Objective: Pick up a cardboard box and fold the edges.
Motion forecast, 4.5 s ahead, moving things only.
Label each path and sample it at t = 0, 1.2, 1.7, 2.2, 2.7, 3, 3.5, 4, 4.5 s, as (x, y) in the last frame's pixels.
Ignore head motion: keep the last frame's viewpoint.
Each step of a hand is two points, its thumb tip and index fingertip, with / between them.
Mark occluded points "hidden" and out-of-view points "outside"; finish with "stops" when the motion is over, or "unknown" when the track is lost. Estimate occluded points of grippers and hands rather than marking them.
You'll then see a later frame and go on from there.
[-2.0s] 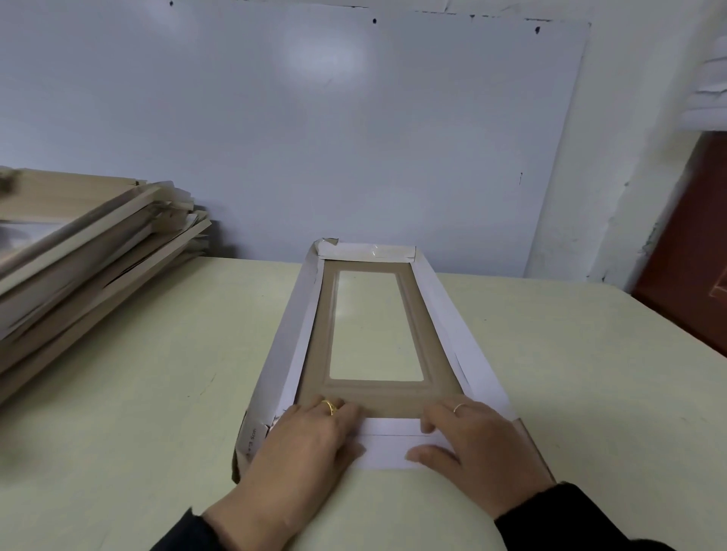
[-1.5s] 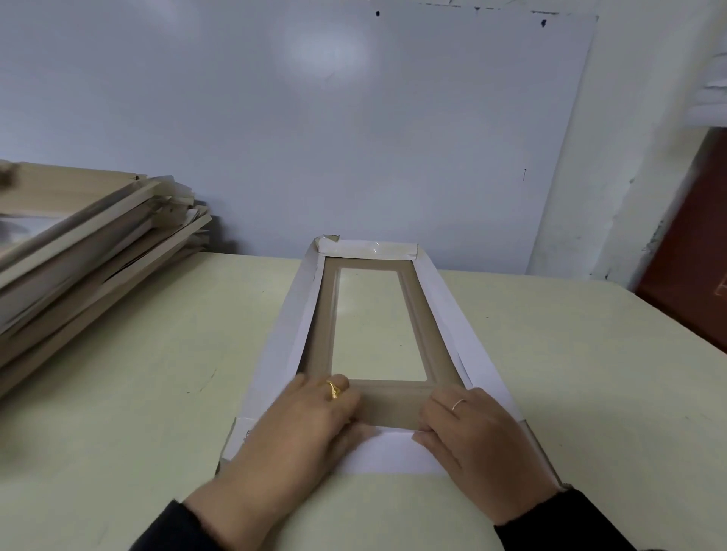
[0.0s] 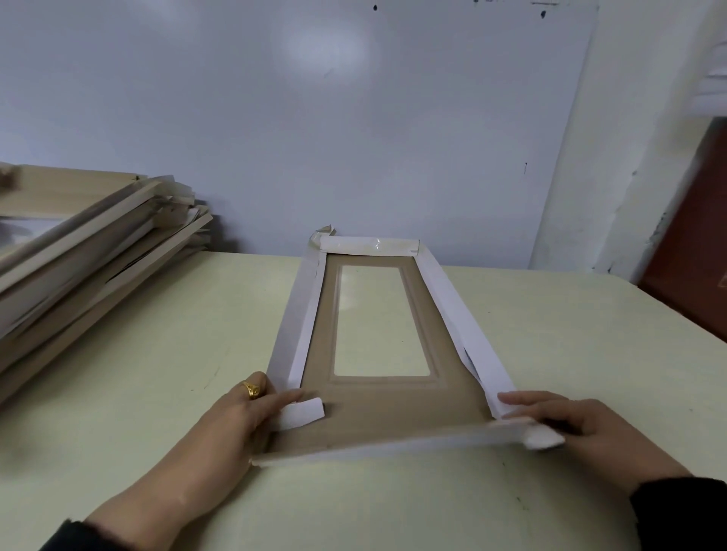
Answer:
left hand: (261, 407)/(301, 390) (246, 444)/(289, 409) (274, 420)/(280, 422) (288, 424)/(305, 380) (296, 430)/(292, 434) (363, 441)/(331, 445) (373, 477)/(352, 457) (371, 480)/(352, 458) (340, 466)/(354, 446)
right hand: (527, 430)/(506, 431) (533, 482)/(490, 401) (487, 429)/(497, 421) (472, 424)/(475, 392) (459, 425)/(477, 432) (415, 419)/(440, 440) (426, 459)/(447, 450) (415, 446)/(428, 445) (436, 419)/(439, 427)

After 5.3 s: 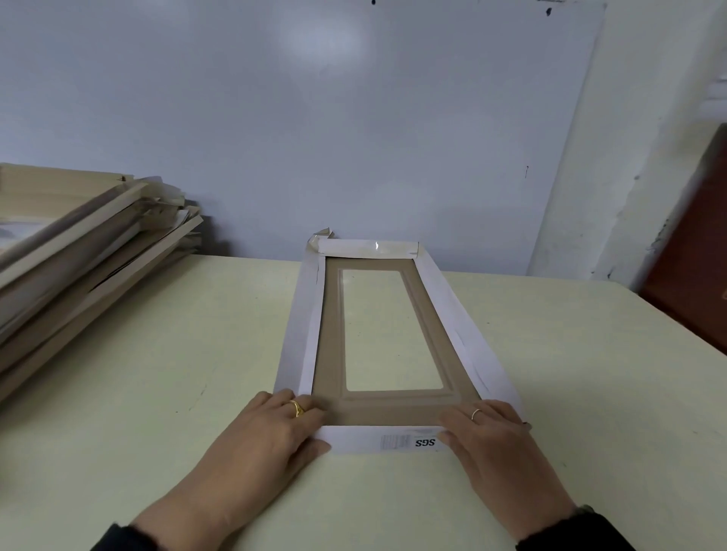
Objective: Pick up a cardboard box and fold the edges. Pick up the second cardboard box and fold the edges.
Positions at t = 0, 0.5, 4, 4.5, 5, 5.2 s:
white and brown cardboard window box: (383, 328) (386, 328) (634, 337) stops
white and brown cardboard window box: (11, 232) (11, 232) hidden hidden (250, 273) (312, 359)
left hand: (325, 439)/(321, 449) (337, 435)/(311, 437) unknown

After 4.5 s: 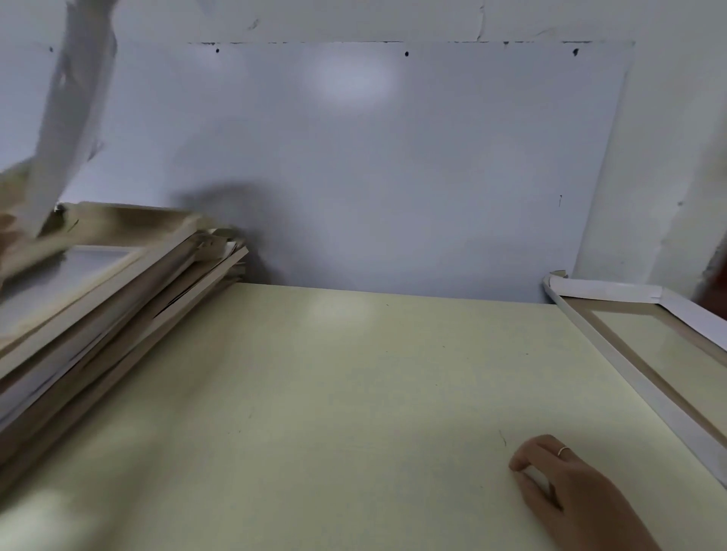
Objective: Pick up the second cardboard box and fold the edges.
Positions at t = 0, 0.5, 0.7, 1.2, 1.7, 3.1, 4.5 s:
white and brown cardboard window box: hidden (309, 306) (370, 384) (373, 374) (373, 372) (379, 381) (379, 383)
right hand: (511, 472)/(506, 474) (539, 439)/(558, 383) (518, 440)/(491, 391) (452, 481)/(436, 467) (556, 451)/(579, 408) (408, 475)/(402, 436) (487, 509)/(472, 454)

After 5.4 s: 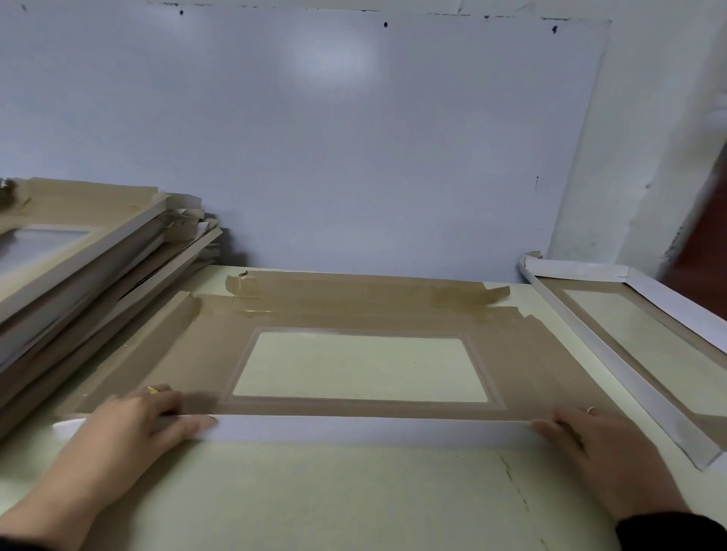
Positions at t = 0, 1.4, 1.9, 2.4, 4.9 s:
white and brown cardboard window box: (360, 366) (365, 362) (367, 361) (366, 361) (329, 365)
left hand: (207, 425)/(168, 442) (303, 387)/(283, 352) (315, 396)/(300, 361) (240, 384)/(217, 355) (331, 384)/(341, 364)
right hand: (533, 434)/(568, 451) (537, 401)/(555, 387) (402, 414)/(389, 373) (525, 405)/(524, 371) (483, 459)/(467, 434)

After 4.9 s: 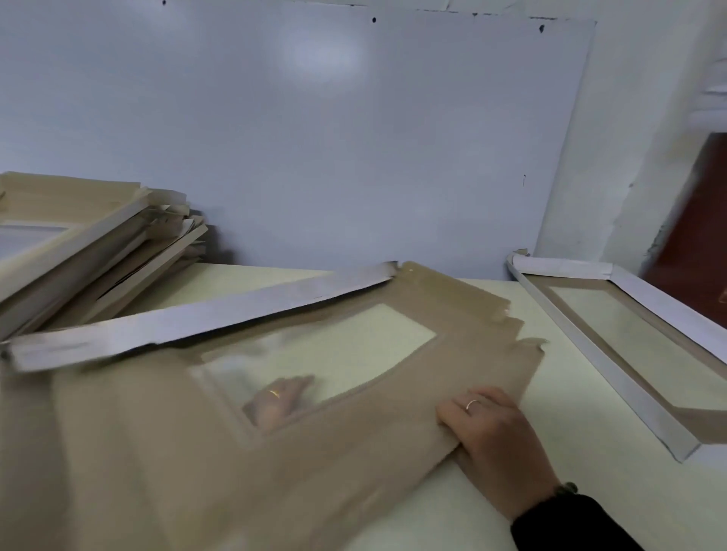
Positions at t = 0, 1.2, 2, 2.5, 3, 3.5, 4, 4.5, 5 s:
white and brown cardboard window box: (316, 364) (357, 340) (364, 349) (363, 349) (364, 348) (364, 364) stops
left hand: (318, 383)/(329, 362) (232, 477)/(229, 377) (200, 412)/(180, 393) (377, 442)/(389, 399) (232, 434)/(248, 400) (196, 402)/(154, 434) (209, 387)/(205, 372) (354, 419)/(340, 371) (241, 392)/(219, 355)
right hand: (470, 455)/(454, 431) (495, 447)/(499, 384) (525, 416)/(541, 412) (389, 432)/(369, 391) (509, 448)/(493, 414) (536, 414)/(567, 435) (524, 410)/(521, 390) (400, 419)/(386, 377) (529, 423)/(536, 418)

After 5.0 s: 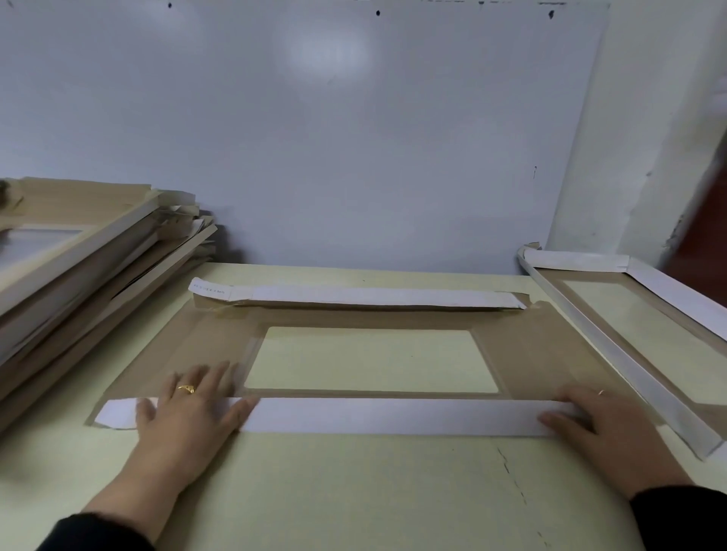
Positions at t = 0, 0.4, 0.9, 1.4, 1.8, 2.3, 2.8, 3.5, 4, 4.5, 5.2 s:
white and brown cardboard window box: (370, 359) (362, 344) (354, 339) (368, 341) (377, 335) (376, 337) (376, 337) (375, 337) stops
left hand: (250, 389)/(228, 353) (333, 451)/(336, 393) (331, 452)/(358, 419) (316, 386)/(334, 373) (281, 376)/(306, 344) (364, 538)/(390, 476) (327, 449)/(335, 478) (395, 496)/(395, 427) (349, 457)/(339, 466) (385, 425)/(374, 374) (377, 418)/(370, 379)
right hand: (541, 420)/(548, 415) (476, 415)/(477, 424) (409, 521)/(389, 437) (470, 471)/(444, 531) outside/(382, 527) outside/(379, 470) (467, 443)/(524, 475) (386, 487)/(373, 426) (439, 456)/(438, 455) (440, 430)/(436, 428) (409, 417)/(409, 373)

